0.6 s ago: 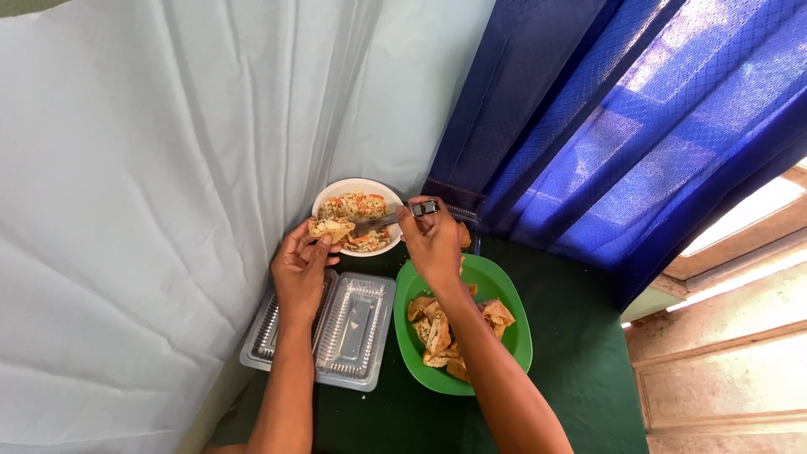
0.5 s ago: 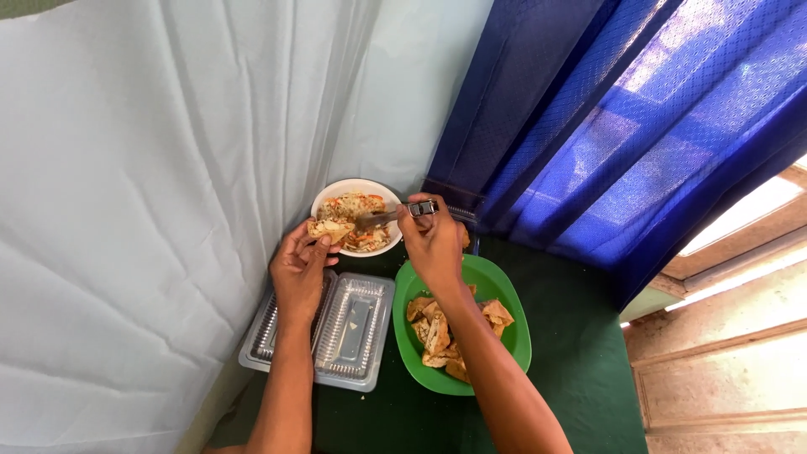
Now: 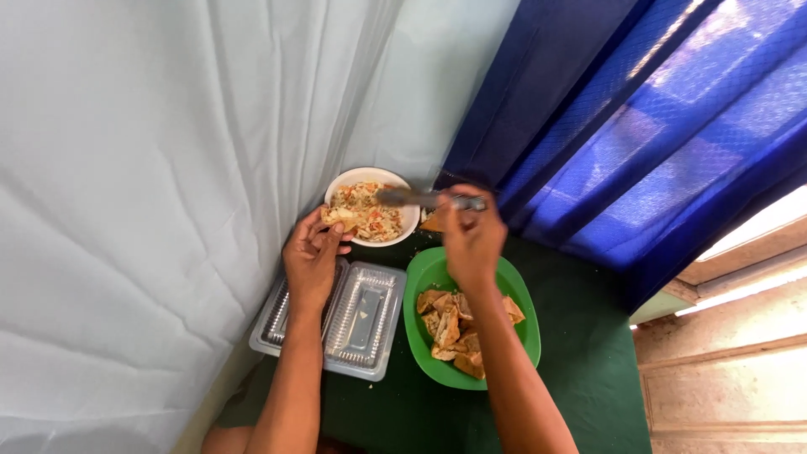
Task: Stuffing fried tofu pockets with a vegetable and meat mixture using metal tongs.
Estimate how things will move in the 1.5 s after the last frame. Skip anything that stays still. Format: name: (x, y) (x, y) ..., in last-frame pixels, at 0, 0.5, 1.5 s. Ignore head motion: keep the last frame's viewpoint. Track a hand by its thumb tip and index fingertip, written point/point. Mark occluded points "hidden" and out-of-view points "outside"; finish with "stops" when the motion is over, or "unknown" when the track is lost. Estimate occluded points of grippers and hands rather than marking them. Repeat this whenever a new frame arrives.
metal tongs: (431, 199) (435, 206) (415, 223)
right hand: (444, 200)/(453, 189) (453, 206)/(465, 205) (462, 220)/(462, 218)

